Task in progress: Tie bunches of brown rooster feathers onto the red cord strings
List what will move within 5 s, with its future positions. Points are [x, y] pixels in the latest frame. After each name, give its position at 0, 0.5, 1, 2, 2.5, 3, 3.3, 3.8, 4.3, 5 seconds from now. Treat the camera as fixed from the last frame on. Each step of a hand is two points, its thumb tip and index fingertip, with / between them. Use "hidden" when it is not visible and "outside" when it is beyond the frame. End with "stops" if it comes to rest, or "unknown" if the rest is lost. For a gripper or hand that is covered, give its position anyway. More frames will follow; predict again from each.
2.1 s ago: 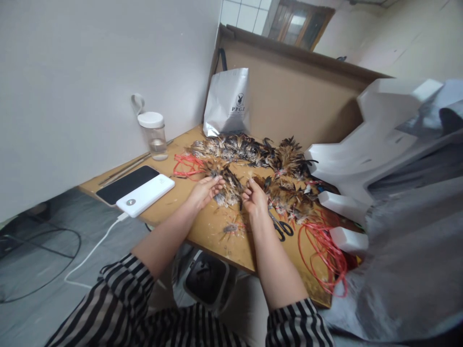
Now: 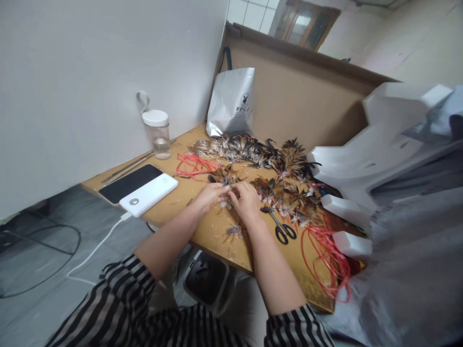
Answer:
bunch of brown rooster feathers: [226, 178] [225, 177] [192, 169] [173, 161] [184, 165] [223, 176] [202, 155] [189, 148] [221, 176] [226, 181]
short red cord piece: hidden hidden hidden [203, 172] [212, 178] [237, 197] [223, 189] [235, 200] [240, 192] [232, 197]
left hand: [232, 188]/[231, 190] [228, 183]/[229, 187] [201, 179]/[203, 179] [182, 173]/[180, 176] [193, 176]/[192, 177] [225, 185]/[229, 186] [207, 162]/[210, 160] [196, 157]/[194, 159] [227, 188]/[231, 189] [231, 195]/[231, 197]

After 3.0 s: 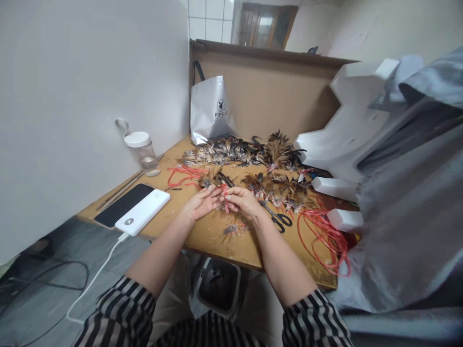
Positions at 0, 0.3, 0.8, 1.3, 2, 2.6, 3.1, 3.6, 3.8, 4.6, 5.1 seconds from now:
bunch of brown rooster feathers: [209, 180] [186, 165] [173, 161] [207, 181] [213, 185] [213, 185] [212, 185] [208, 185] [207, 184] [181, 185] [190, 174]
short red cord piece: [225, 198] [211, 192] [224, 201] [226, 192] [222, 198] [221, 198] [220, 198] [220, 198] [220, 195] hidden hidden
left hand: [213, 188]/[216, 188] [192, 170]/[194, 168] [182, 168]/[181, 170] [214, 191]/[219, 191] [220, 197]/[221, 198] [219, 197]/[220, 199] [219, 197]/[219, 201] [217, 196]/[218, 197] [213, 196]/[215, 197] [188, 197]/[185, 200] [197, 188]/[197, 193]
right hand: [226, 197]/[223, 196] [220, 204]/[218, 203] [226, 195]/[223, 195] [226, 193]/[226, 190] [223, 198]/[224, 193] [222, 197]/[224, 197] [223, 198]/[223, 200] [224, 197]/[224, 198] [229, 193]/[231, 194] [258, 183]/[259, 183] [234, 199]/[235, 201]

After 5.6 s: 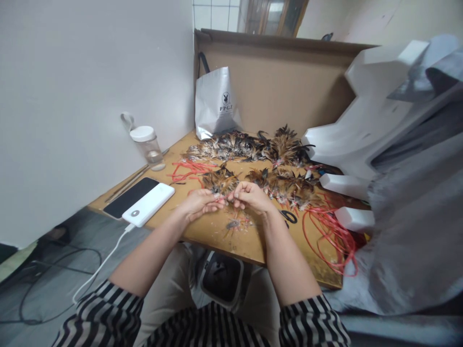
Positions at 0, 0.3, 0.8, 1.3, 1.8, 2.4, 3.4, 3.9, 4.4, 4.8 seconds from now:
bunch of brown rooster feathers: [216, 184] [216, 184] [219, 185] [218, 187] [220, 187] [220, 193] [240, 192] [223, 179] [233, 206] [222, 183]
left hand: [221, 196]/[223, 199] [222, 197]/[220, 202] [224, 201]/[222, 206] [224, 201]/[220, 207] [216, 210]/[215, 214] [226, 205]/[219, 212] [230, 200]/[225, 209] [221, 186]/[220, 193] [225, 208]/[219, 215] [222, 195]/[222, 199]
right hand: [235, 194]/[236, 196] [232, 194]/[235, 193] [225, 199]/[229, 199] [224, 197]/[226, 199] [219, 204]/[219, 208] [223, 197]/[221, 201] [231, 192]/[231, 195] [225, 192]/[221, 195] [226, 196]/[225, 198] [226, 193]/[226, 195]

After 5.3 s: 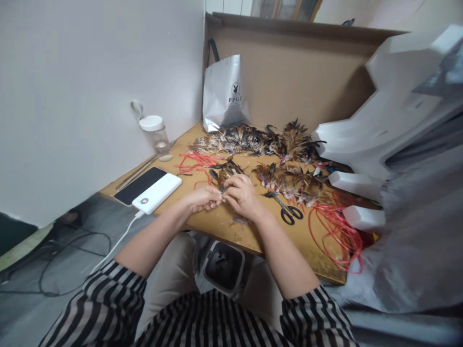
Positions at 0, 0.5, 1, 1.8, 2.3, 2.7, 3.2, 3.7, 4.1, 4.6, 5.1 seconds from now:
bunch of brown rooster feathers: [224, 185] [237, 193] [234, 183] [220, 190] [221, 196] [219, 196] [218, 197] [218, 197] [219, 198] [219, 197] [221, 200]
left hand: [226, 197]/[221, 202] [225, 207]/[222, 212] [228, 199]/[227, 207] [217, 201]/[218, 205] [221, 203]/[221, 206] [221, 208]/[220, 207] [223, 209]/[220, 208] [222, 209]/[221, 209] [221, 207]/[219, 206] [222, 210]/[220, 205] [217, 209]/[222, 206]
right hand: [226, 195]/[225, 198] [226, 197]/[226, 199] [231, 196]/[234, 194] [219, 199]/[223, 199] [221, 204]/[222, 206] [225, 204]/[225, 207] [222, 202]/[220, 203] [224, 204]/[221, 204] [224, 209]/[224, 210] [224, 202]/[220, 203] [224, 207]/[221, 210]

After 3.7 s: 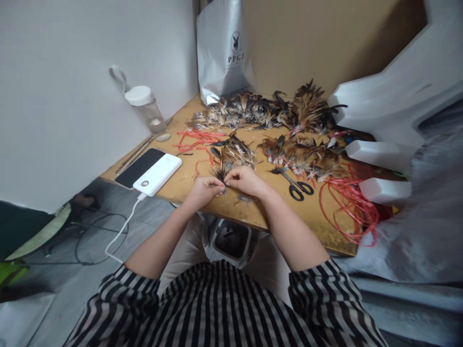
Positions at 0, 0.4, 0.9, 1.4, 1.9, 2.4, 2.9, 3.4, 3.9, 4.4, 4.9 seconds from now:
bunch of brown rooster feathers: [221, 175] [222, 176] [222, 176] [224, 179] [224, 183] [224, 183] [224, 184] [224, 184] [225, 184] [233, 151] [259, 137]
left hand: [226, 188]/[224, 188] [225, 186]/[223, 185] [225, 189]/[223, 184] [221, 189]/[226, 185] [220, 187]/[222, 186] [219, 186]/[221, 187] [217, 189]/[219, 191] [215, 189]/[217, 192] [221, 192]/[222, 190] [226, 164]/[225, 162] [254, 150]/[251, 148]
right hand: [228, 183]/[224, 183] [228, 187]/[228, 189] [228, 181]/[224, 181] [228, 186]/[225, 189] [227, 187]/[224, 188] [226, 187]/[221, 187] [230, 185]/[225, 186] [230, 184]/[226, 185] [229, 184]/[226, 185] [244, 151]/[242, 155] [258, 145]/[255, 151]

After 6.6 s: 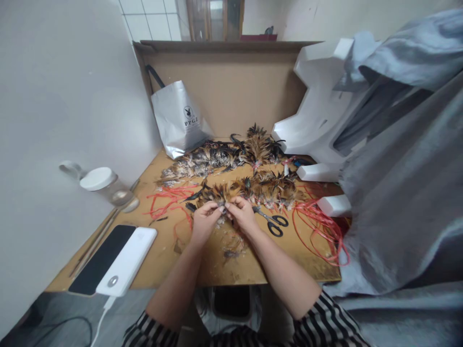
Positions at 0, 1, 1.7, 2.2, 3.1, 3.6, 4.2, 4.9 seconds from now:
bunch of brown rooster feathers: [224, 196] [220, 198] [218, 202] [219, 201] [212, 209] [277, 193] stops
left hand: [224, 210]/[222, 209] [221, 211]/[218, 211] [223, 214]/[220, 213] [223, 218]/[216, 211] [223, 223]/[220, 221] [205, 223]/[205, 219] [206, 225]/[205, 221] [182, 217]/[184, 214]
right hand: [227, 204]/[230, 206] [225, 207]/[225, 213] [223, 208]/[225, 214] [224, 210]/[227, 211] [225, 221]/[227, 222] [283, 202]/[282, 205] [283, 205]/[283, 210] [285, 215]/[285, 217]

